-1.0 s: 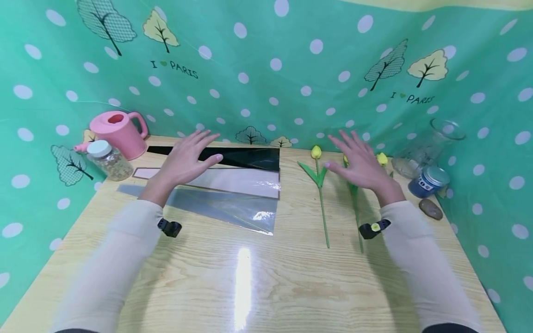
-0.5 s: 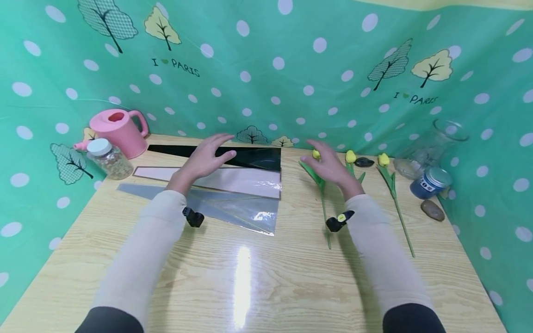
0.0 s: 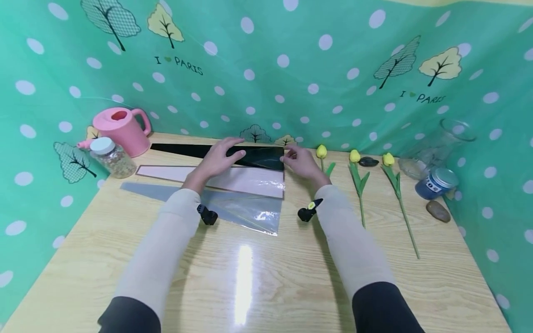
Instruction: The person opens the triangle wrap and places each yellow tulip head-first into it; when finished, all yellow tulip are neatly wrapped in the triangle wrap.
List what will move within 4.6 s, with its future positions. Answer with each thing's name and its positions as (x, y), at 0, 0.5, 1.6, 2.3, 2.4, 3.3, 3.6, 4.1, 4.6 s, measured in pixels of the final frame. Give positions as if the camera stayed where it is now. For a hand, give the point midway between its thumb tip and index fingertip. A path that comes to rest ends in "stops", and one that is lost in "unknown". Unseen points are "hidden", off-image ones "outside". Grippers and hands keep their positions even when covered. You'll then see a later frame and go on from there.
yellow tulip: (326, 183) (326, 183) (326, 183) (326, 183) (326, 183) (326, 183) (332, 194) (349, 178) (354, 149)
left hand: (241, 145) (247, 146) (256, 153) stops
right hand: (280, 152) (278, 154) (274, 147) (308, 153) (319, 162) (328, 198) (330, 202) (338, 185) (341, 153)

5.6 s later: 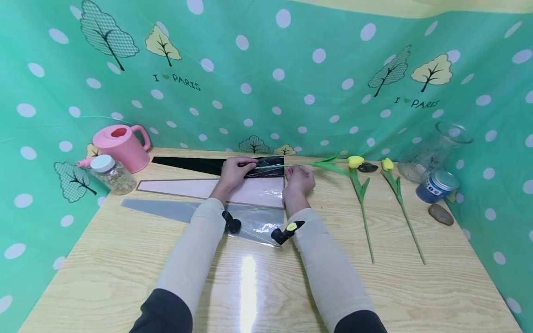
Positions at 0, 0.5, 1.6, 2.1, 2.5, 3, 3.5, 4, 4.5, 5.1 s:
yellow tulip: (301, 166) (296, 169) (295, 170) (293, 170) (283, 172) (276, 168) (268, 168) (267, 168) (267, 169) (250, 166)
right hand: (292, 165) (290, 165) (326, 166) (321, 168) (309, 169) (302, 168) (292, 169) (307, 166) (315, 170) (298, 167)

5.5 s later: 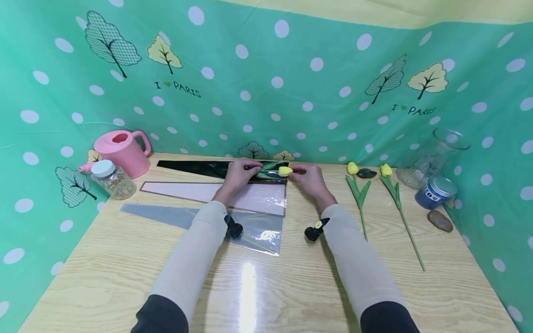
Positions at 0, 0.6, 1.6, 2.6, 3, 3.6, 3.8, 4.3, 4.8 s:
yellow tulip: (240, 171) (233, 171) (227, 169) stops
left hand: (258, 166) (259, 166) (256, 163) (249, 177) (252, 190) (250, 192) stops
right hand: (286, 172) (280, 172) (280, 198) (280, 198) (281, 194) (278, 185) (275, 184) (308, 182) (368, 205)

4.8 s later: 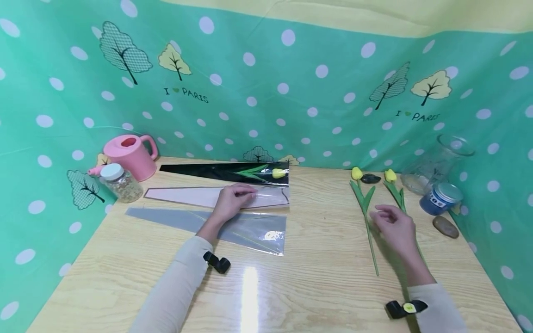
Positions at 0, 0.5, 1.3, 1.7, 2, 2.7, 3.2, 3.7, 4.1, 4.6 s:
yellow tulip: (366, 216) (365, 216) (375, 201) (370, 192) (343, 193) (315, 197) (308, 202) (307, 202) (307, 202) (302, 202)
right hand: (373, 210) (366, 222) (369, 207) (360, 194) (334, 194) (304, 198) (314, 190) (345, 195) (345, 200) (340, 203)

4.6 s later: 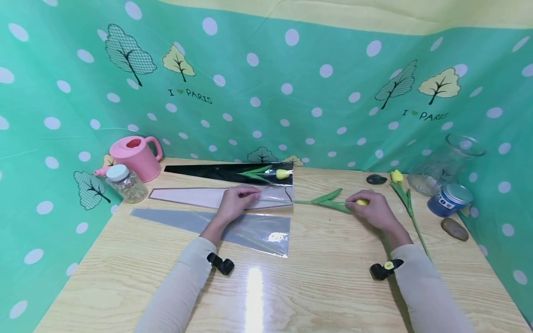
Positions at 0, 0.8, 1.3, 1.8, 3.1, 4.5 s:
yellow tulip: (306, 203) (273, 201) (270, 202) (271, 203) (236, 197) (226, 197)
right hand: (345, 204) (311, 203) (308, 203) (326, 205) (291, 199) (287, 230)

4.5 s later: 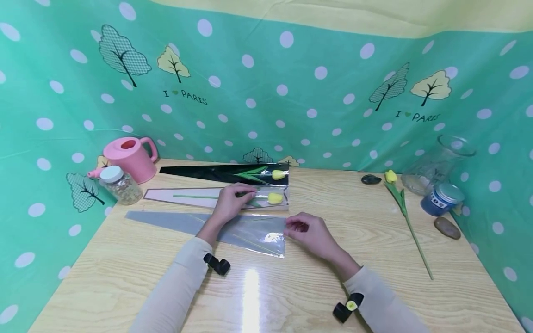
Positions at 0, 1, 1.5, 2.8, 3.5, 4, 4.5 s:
left hand: (253, 193) (253, 193) (252, 195) (256, 228) (255, 224) stops
right hand: (283, 230) (281, 232) (283, 232) (286, 224) (391, 210) (416, 224) (414, 228)

